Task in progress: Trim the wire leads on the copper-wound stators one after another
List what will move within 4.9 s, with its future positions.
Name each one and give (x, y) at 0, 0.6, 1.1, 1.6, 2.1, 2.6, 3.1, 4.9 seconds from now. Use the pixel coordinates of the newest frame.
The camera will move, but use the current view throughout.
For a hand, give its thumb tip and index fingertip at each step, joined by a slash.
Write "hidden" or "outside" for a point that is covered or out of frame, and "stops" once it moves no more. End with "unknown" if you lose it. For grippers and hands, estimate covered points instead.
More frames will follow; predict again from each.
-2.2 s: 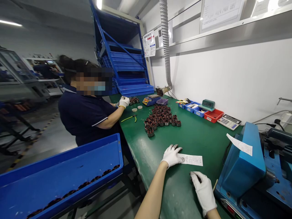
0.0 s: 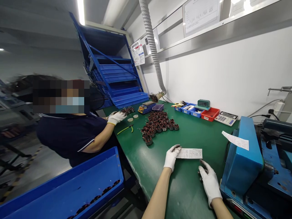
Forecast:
white printed paper slip: (189, 153) (190, 155) (178, 151) (191, 157) (186, 156) (181, 156) (177, 150) (193, 146)
copper-wound stator: hidden hidden (198, 168) (195, 179) (194, 176) (193, 175) (190, 178) (200, 164)
left hand: (180, 147)/(180, 145) (181, 148)/(181, 146) (175, 145)/(175, 142) (172, 143)/(178, 145) (186, 153)/(185, 155) (181, 152)/(179, 156) (177, 148)/(176, 154) (192, 152)/(192, 150)

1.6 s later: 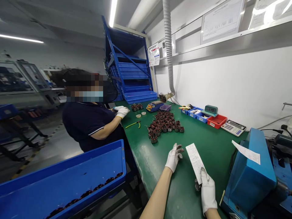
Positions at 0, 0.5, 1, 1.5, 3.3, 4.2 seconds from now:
white printed paper slip: (196, 162) (191, 160) (185, 158) (182, 152) (199, 151) (206, 186)
copper-wound stator: (198, 185) (197, 181) (196, 181) (193, 182) (204, 170) hidden
left hand: (178, 144)/(183, 147) (191, 157)/(189, 159) (186, 155)/(184, 159) (182, 150)/(181, 156) (197, 156)/(197, 154) (211, 203)/(212, 198)
right hand: (201, 169)/(196, 181) (203, 171)/(194, 175) (199, 170)/(193, 174) (195, 170)/(192, 173) (200, 165)/(208, 158) (208, 198)/(204, 187)

